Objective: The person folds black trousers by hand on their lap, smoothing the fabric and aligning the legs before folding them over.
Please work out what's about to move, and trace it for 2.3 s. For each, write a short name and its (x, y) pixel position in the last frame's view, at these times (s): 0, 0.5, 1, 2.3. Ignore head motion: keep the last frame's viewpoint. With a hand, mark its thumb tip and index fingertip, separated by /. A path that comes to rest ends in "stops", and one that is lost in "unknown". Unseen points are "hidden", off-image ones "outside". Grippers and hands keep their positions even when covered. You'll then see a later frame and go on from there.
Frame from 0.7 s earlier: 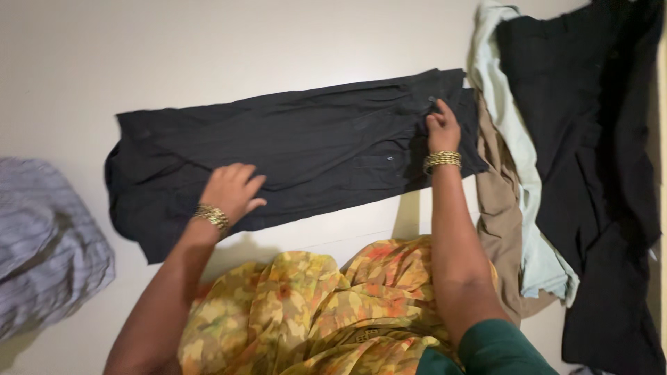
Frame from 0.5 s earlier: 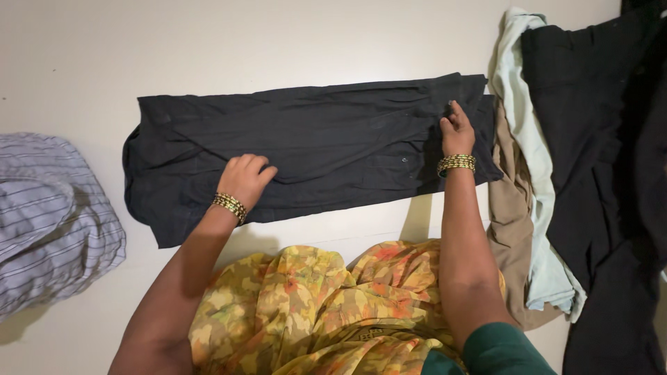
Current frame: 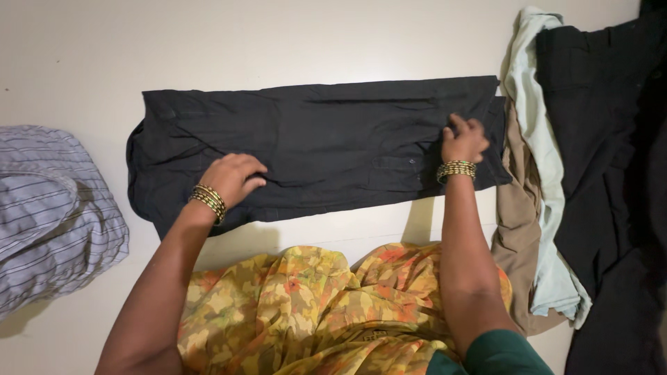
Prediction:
left hand: (262, 181)/(261, 171) (235, 132)/(228, 109) (174, 123)/(170, 129) (208, 121)/(167, 103)
right hand: (445, 134)/(453, 121) (417, 118)/(425, 101) (463, 110)/(473, 95) (387, 113)/(410, 91)

